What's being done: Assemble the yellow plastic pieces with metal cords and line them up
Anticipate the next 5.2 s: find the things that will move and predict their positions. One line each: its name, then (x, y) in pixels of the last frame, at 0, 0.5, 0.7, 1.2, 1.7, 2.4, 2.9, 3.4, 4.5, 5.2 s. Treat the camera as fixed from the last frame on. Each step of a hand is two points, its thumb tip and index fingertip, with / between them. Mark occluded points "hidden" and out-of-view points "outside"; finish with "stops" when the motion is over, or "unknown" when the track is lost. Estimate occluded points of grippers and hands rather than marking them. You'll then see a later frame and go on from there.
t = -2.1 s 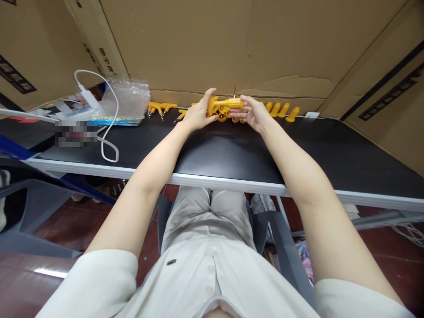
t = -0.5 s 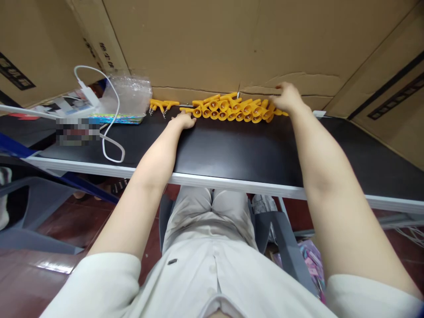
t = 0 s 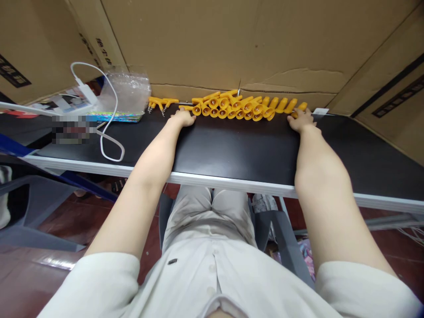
yellow T-handle corkscrew: (186, 109) (189, 112) (189, 114) (189, 114) (189, 114) (198, 101) (206, 90) (205, 96) (216, 108) (216, 114)
yellow plastic sheath: (300, 110) (300, 111) (299, 111) (299, 113) (301, 110) (273, 84) (234, 108) (234, 115) stops
right hand: (287, 118)/(294, 110) (288, 118)/(291, 113) (288, 119)/(290, 114) (281, 119)/(281, 116) (285, 121)/(289, 116) (270, 98)/(272, 82) (235, 118)/(234, 107) (236, 126)/(236, 114) (231, 122)/(237, 112) (234, 112)/(240, 112)

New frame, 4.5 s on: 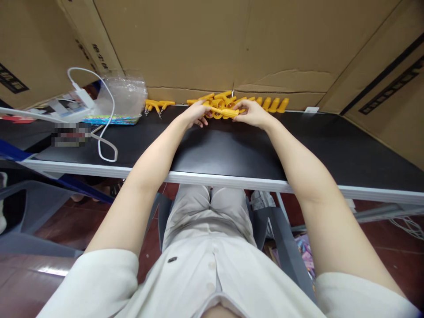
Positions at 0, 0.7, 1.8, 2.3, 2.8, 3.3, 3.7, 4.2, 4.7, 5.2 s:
yellow T-handle corkscrew: (211, 109) (211, 115) (209, 113) (210, 113) (210, 113) (210, 113) (210, 113) (211, 113) (210, 112) (223, 88)
yellow plastic sheath: (230, 113) (230, 116) (228, 114) (229, 114) (229, 114) (228, 114) (228, 114) (228, 115) (228, 113) (245, 90)
left hand: (212, 110)/(212, 104) (207, 123)/(209, 117) (206, 120)/(207, 115) (209, 120)/(209, 114) (210, 121)/(209, 115) (211, 120)/(208, 114) (211, 120)/(209, 115) (211, 121)/(210, 115) (209, 121)/(210, 113) (207, 113)/(210, 96)
right hand: (226, 122)/(232, 112) (228, 112)/(235, 112) (225, 110)/(231, 116) (230, 99)/(229, 118) (229, 104)/(232, 117) (227, 108)/(234, 116) (230, 100)/(233, 115) (228, 117)/(234, 114) (228, 112)/(234, 114) (244, 91)/(253, 90)

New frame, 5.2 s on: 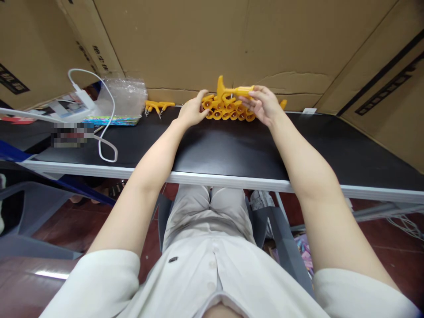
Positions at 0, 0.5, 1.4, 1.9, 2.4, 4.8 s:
yellow T-handle corkscrew: (222, 89) (231, 93) (244, 98) stops
yellow plastic sheath: (244, 91) (248, 96) (252, 103) hidden hidden hidden
yellow plastic sheath: (283, 104) (283, 104) (283, 104) hidden hidden (276, 121)
left hand: (207, 114)/(209, 97) (206, 118)/(207, 119) (205, 117)/(207, 120) (206, 118)/(207, 120) (207, 118)/(208, 121) (165, 117)/(166, 112)

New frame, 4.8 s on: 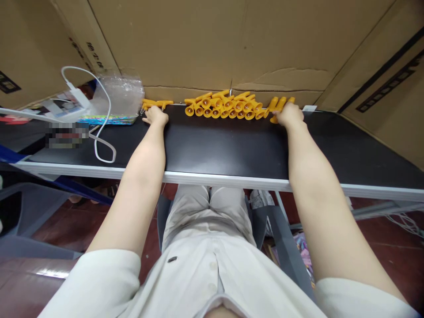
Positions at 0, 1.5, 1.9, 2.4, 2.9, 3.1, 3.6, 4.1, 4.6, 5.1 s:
yellow T-handle corkscrew: (152, 106) (178, 107) (179, 105) (180, 105) (182, 104) (183, 105) (173, 96) (177, 89) (188, 96) (203, 105)
yellow plastic sheath: (275, 118) (274, 119) (274, 119) (273, 115) (269, 112) (269, 112) (268, 112) (269, 108) (268, 109) (258, 113)
left hand: (163, 116)/(163, 111) (176, 96)/(176, 99) (184, 103)/(182, 103) (183, 111)/(183, 101) (185, 113)/(187, 106) (186, 114)/(186, 107) (179, 103)/(177, 99) (179, 94)/(176, 94) (188, 101)/(185, 96) (201, 111)/(201, 102)
right hand: (272, 114)/(283, 108) (271, 117)/(283, 110) (271, 117)/(283, 110) (266, 121)/(274, 116) (264, 120)/(266, 118) (263, 121)/(266, 120) (262, 121)/(266, 119) (259, 109)/(269, 114) (259, 111)/(271, 113) (253, 120)/(258, 116)

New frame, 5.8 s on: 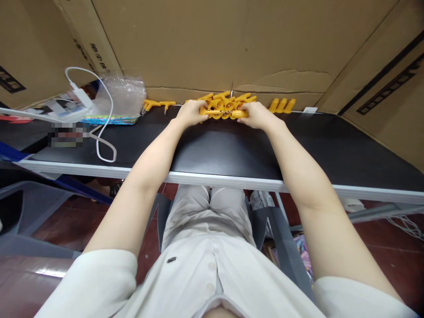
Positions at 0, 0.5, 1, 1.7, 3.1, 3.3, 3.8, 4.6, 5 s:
yellow plastic sheath: (239, 114) (236, 113) (233, 112) (231, 113) (233, 113) (233, 111) (232, 110) stops
right hand: (240, 121)/(238, 118) (230, 121)/(232, 116) (228, 122)/(230, 109) (234, 93)/(231, 121) (233, 95)/(232, 114) (234, 94)/(233, 117) (231, 99)/(233, 112) stops

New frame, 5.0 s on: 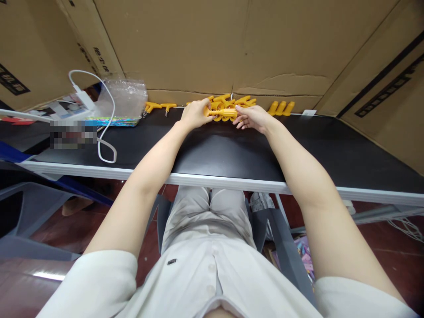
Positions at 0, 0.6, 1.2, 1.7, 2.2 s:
right hand: (229, 103)/(232, 113) (232, 97)/(229, 116) (229, 114)/(236, 113) (228, 108)/(233, 114) (233, 99)/(235, 111)

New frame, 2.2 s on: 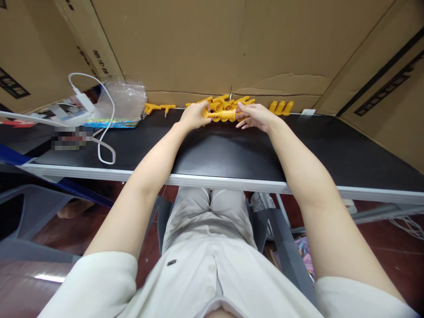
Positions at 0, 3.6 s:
left hand: (209, 120)/(209, 113) (181, 119)/(173, 114)
right hand: (231, 99)/(234, 112) (267, 123)/(270, 120)

